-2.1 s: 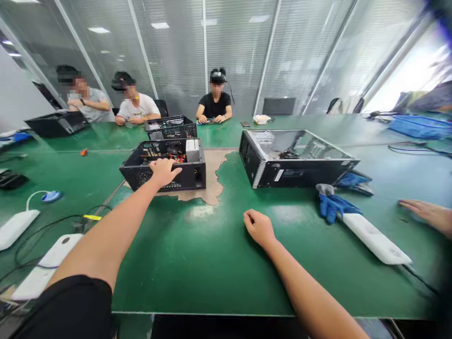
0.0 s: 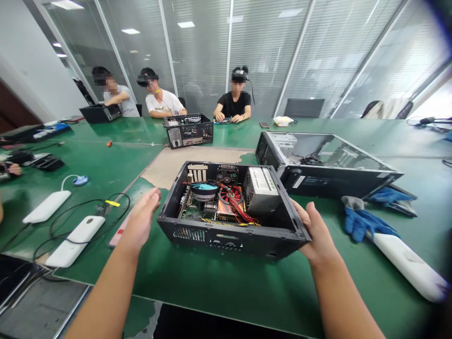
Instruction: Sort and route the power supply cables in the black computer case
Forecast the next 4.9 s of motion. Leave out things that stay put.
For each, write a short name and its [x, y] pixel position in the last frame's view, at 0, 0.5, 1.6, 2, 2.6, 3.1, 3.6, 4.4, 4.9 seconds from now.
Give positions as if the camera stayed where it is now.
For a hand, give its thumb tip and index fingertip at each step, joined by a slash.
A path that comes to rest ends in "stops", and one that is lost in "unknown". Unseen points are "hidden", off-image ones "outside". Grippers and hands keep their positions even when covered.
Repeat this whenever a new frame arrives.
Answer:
black open computer case with motherboard: [232, 209] [233, 209] [249, 230] stops
red, yellow and black power cable bundle: [234, 202] [234, 202] [234, 202] [234, 202] [246, 214] [258, 215] [256, 215] [263, 222] [268, 226]
left hand: [157, 195]/[160, 190] [167, 204]/[177, 190] [207, 191]/[210, 183] unknown
right hand: [306, 202]/[277, 198] [288, 212]/[281, 189] [316, 208]/[308, 190] [247, 185]/[243, 183] [244, 181]/[243, 184] [246, 197]/[235, 192] [242, 197]/[246, 203] [246, 212]/[248, 221] [260, 217]/[259, 224]

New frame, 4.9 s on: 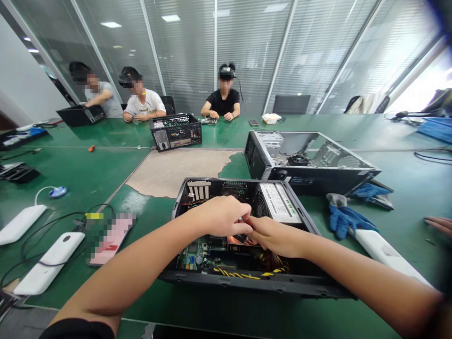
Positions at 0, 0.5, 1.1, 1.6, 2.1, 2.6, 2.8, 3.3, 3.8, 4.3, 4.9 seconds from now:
red, yellow and black power cable bundle: [254, 235] [255, 235] [253, 234] [252, 235] [252, 234] [249, 232] [250, 231] [249, 234] [245, 233] [249, 236] [251, 236]
left hand: [248, 228]/[242, 223] [245, 201]/[241, 204] [241, 213]/[243, 200] [236, 196]/[234, 204] [235, 208]/[235, 203] [234, 212]/[233, 204] [232, 212]/[232, 203] [228, 210]/[229, 202] [226, 216]/[226, 211] [226, 217]/[228, 207] [227, 215]/[228, 202]
right hand: [244, 228]/[245, 234] [240, 218]/[243, 217] [240, 197]/[246, 208] [234, 199]/[238, 214] [234, 199]/[241, 212] [232, 203]/[239, 211] [232, 201]/[240, 214] [232, 209]/[233, 209] [234, 212]/[233, 214] [231, 212]/[229, 214] [230, 207]/[236, 218]

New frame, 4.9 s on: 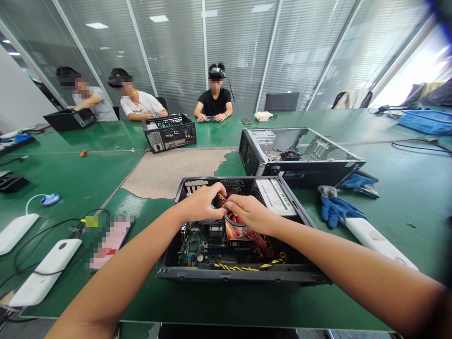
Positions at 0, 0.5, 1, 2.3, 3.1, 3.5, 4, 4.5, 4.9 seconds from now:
left hand: [224, 212]/[225, 199] [221, 214]/[224, 206] [221, 219]/[225, 208] [222, 219]/[223, 210] [223, 215]/[223, 212] [224, 216]/[225, 208] [226, 211]/[226, 205] [225, 212]/[226, 202] [225, 210]/[225, 201]
right hand: [227, 204]/[233, 214] [229, 212]/[226, 209] [225, 209]/[231, 221] [226, 208]/[227, 214] [224, 208]/[223, 214] [224, 206]/[232, 217] [223, 203]/[232, 214] stops

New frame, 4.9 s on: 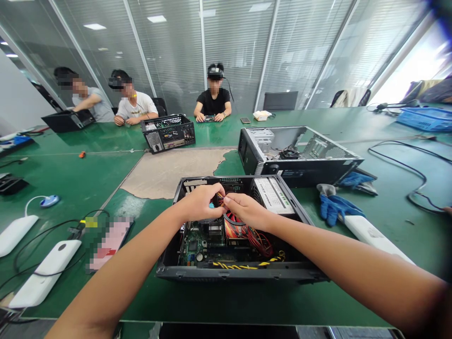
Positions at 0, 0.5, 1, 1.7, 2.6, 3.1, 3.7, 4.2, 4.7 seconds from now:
right hand: [224, 200]/[230, 212] [225, 204]/[223, 207] [226, 206]/[223, 208] [228, 205]/[221, 207] [227, 207]/[222, 205] [226, 209]/[223, 207] [227, 207]/[226, 209] [225, 210]/[223, 211] [223, 207]/[223, 210]

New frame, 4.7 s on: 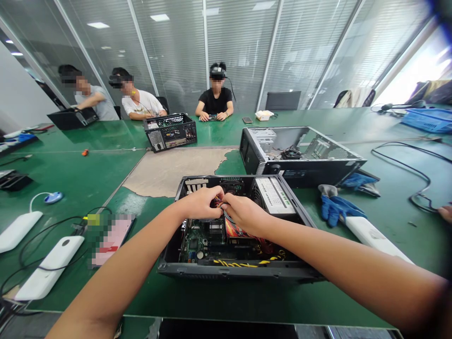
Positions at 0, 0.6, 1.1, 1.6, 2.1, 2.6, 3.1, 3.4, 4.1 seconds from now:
left hand: [220, 212]/[223, 203] [227, 208]/[222, 199] [222, 208]/[223, 197] [225, 205]/[222, 197] [226, 208]/[221, 197] [229, 207]/[223, 200] [225, 206]/[222, 204] [221, 209]/[220, 206] [219, 210]/[219, 206]

